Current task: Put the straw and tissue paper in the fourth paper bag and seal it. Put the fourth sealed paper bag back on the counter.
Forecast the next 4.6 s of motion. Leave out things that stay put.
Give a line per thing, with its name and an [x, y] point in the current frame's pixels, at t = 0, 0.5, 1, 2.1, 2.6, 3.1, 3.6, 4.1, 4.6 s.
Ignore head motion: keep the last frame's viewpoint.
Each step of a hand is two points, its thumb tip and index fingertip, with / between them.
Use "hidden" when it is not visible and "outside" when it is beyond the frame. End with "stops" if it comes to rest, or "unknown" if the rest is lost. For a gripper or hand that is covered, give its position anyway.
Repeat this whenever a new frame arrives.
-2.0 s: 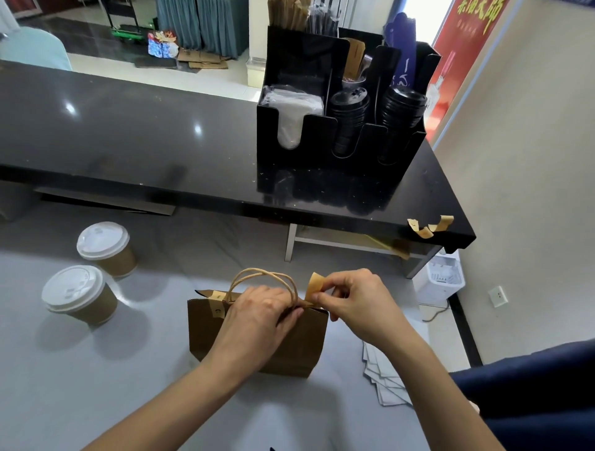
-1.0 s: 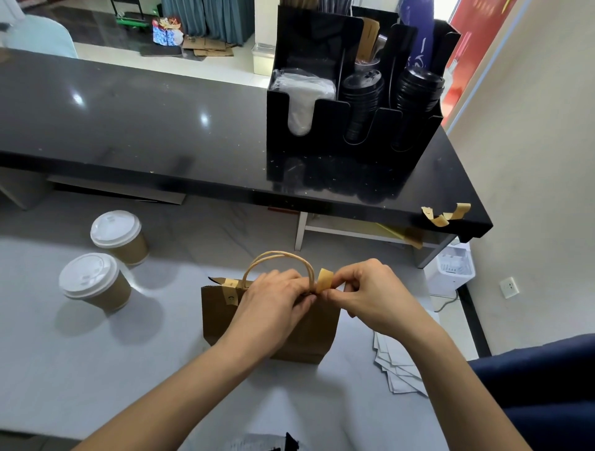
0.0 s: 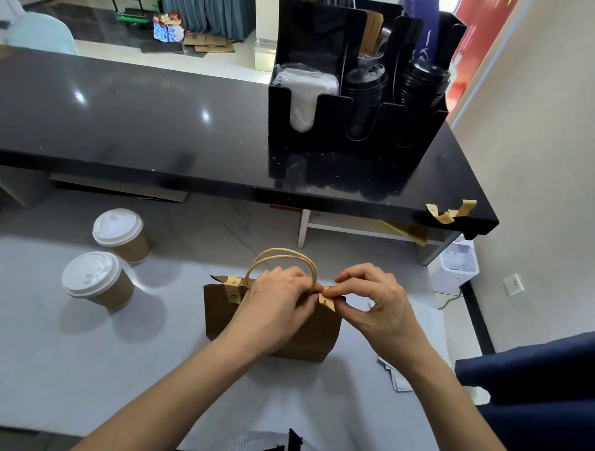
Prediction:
left hand: [319, 290]/[326, 282] [329, 300]/[326, 285] [328, 287]/[323, 286] [328, 307]/[327, 280] [319, 309]/[326, 271] [223, 299]/[228, 305] [238, 304]/[242, 289] [232, 307]/[238, 277] [235, 350]/[218, 292]
right hand: [331, 302]/[325, 295] [331, 302]/[327, 294] [337, 303]/[329, 296] [332, 305]/[330, 294] [329, 296]/[327, 296] [325, 298]/[327, 299] [325, 304]/[326, 300] [322, 315]/[326, 290] [308, 352]/[335, 307]

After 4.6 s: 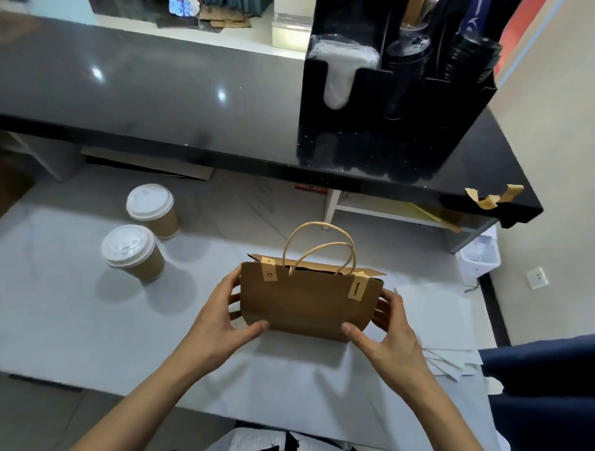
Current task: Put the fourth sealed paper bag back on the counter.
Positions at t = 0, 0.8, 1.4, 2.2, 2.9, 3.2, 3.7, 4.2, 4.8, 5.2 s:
brown paper bag with sticker seals: [310, 299] [252, 299] [54, 375] outside outside outside outside outside outside outside
tan sealing sticker: [358, 287] [286, 238] [49, 294] outside outside outside outside outside outside outside
left hand: [269, 325]/[253, 268] [214, 356]/[152, 306] outside outside outside outside outside outside outside outside
right hand: [343, 330]/[369, 288] [294, 314]/[312, 247] [86, 379]/[114, 286] outside outside outside outside outside outside outside

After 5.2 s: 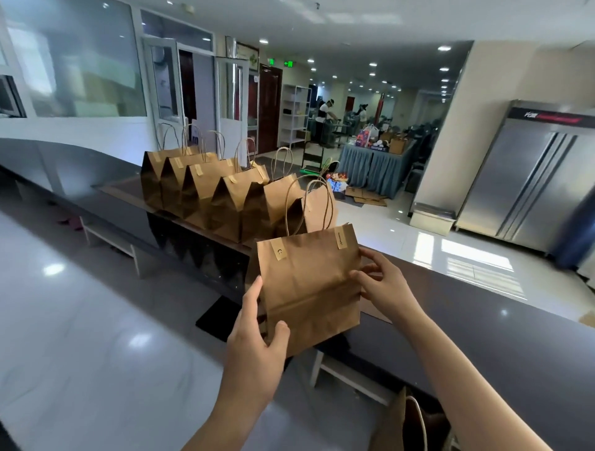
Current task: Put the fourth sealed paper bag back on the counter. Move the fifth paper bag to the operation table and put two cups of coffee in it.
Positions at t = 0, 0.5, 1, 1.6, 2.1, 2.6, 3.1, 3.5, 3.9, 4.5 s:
brown paper bag with sticker seals: [307, 289] [325, 281] [331, 259] [338, 249] [341, 243] stops
tan sealing sticker: [340, 239] [355, 233] hidden hidden hidden hidden hidden hidden hidden hidden
brown paper bag with cup tray: [409, 426] [409, 426] [409, 426] [409, 426] [409, 426] [409, 426] [409, 426] [409, 426] outside outside
left hand: [283, 319]/[264, 273] [314, 319]/[300, 270] [344, 308]/[336, 261] [346, 288]/[346, 250] [344, 280]/[346, 248] [351, 298]/[355, 267] [389, 333]/[401, 305] [406, 386]/[427, 379] [389, 409]/[408, 411] [384, 433]/[387, 442]
right hand: [351, 269]/[358, 248] [359, 267]/[371, 243] [348, 267]/[353, 251] [345, 262]/[356, 244] [349, 255]/[357, 238] [362, 260]/[373, 239] [420, 287]/[432, 265] [474, 336]/[489, 312] outside/[501, 443] outside

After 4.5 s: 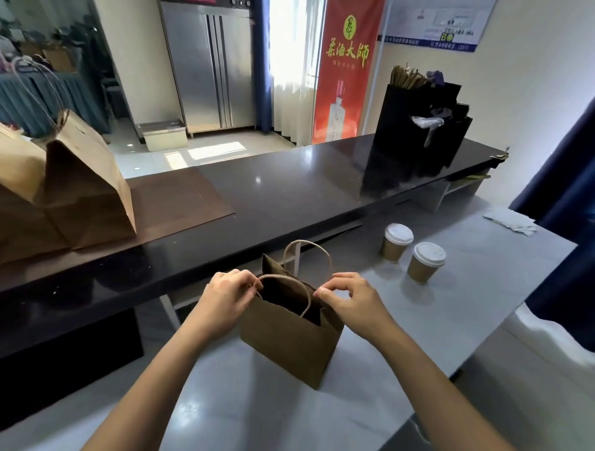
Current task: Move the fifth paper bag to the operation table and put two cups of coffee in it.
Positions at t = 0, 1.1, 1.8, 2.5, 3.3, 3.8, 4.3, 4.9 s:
brown paper bag with cup tray: [292, 325] [314, 336] [433, 353] [499, 348] [427, 286] [419, 274] [418, 270] [421, 268]
left hand: [256, 288]/[261, 291] [278, 334]/[294, 288] [388, 352]/[411, 305] [478, 368]/[470, 308] [408, 301]/[401, 251] [403, 288]/[388, 242] stops
right hand: [318, 290]/[319, 296] [370, 338]/[370, 293] [487, 361]/[487, 313] [531, 337]/[521, 296] [449, 268]/[435, 241] [432, 254]/[421, 244] [424, 253]/[430, 235] [428, 252]/[434, 232]

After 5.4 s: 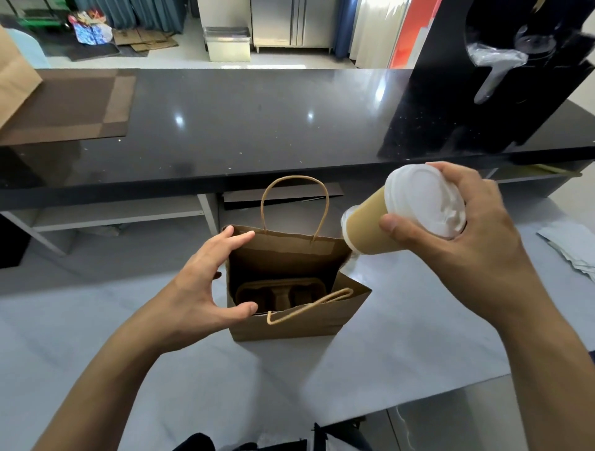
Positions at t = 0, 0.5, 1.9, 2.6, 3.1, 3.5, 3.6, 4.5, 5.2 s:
brown paper bag with cup tray: [291, 286] [287, 294] [283, 279] [283, 275] [284, 273] [283, 274] [283, 274] [288, 274] [288, 271]
paper coffee cup with white lid: [407, 210] [305, 249] [256, 296] [255, 291] [253, 290] [251, 291] [252, 291] stops
left hand: [255, 306]/[255, 232] [259, 317]/[252, 232] [260, 321]/[241, 225] stops
right hand: [388, 224]/[427, 164] [304, 282]/[288, 210] [254, 315]/[231, 272] [259, 287]/[227, 256] [257, 289]/[229, 258] [255, 304]/[230, 263] [254, 307]/[229, 263] [343, 213]/[342, 213] [346, 238]/[365, 207]

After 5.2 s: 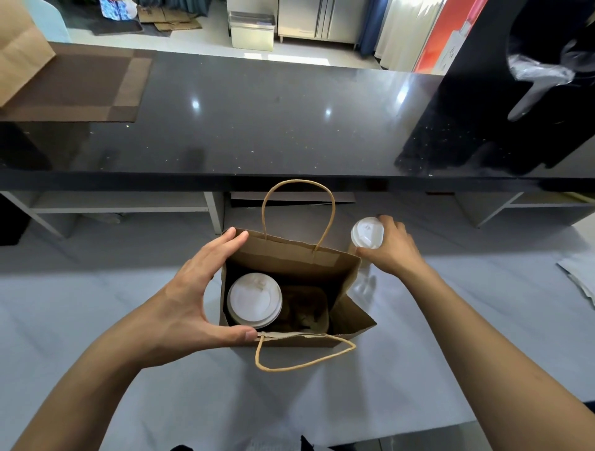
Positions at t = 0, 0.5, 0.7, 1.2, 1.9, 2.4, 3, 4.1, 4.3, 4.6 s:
brown paper bag with cup tray: [291, 292] [293, 295] [293, 298] [292, 299] [284, 305] [287, 299] stops
paper coffee cup with white lid: [366, 238] [384, 243] [394, 240] [418, 235] [291, 286] [322, 293] [309, 302] [303, 302] [303, 302] [311, 302]
left hand: [255, 341]/[247, 234] [256, 340]/[250, 234] [255, 340]/[250, 234] [256, 341]/[251, 237] [253, 341]/[248, 238] [253, 344]/[249, 241] [254, 348]/[250, 243] [252, 349]/[249, 244] [253, 350]/[251, 244] [253, 352]/[255, 246]
right hand: [355, 252]/[378, 220] [368, 251]/[396, 216] [379, 244]/[410, 207] [418, 239]/[448, 180] [300, 312]/[297, 237] [328, 317]/[318, 257] [307, 318]/[304, 268] [312, 300]/[303, 273] [308, 311]/[302, 268] [325, 291]/[322, 267]

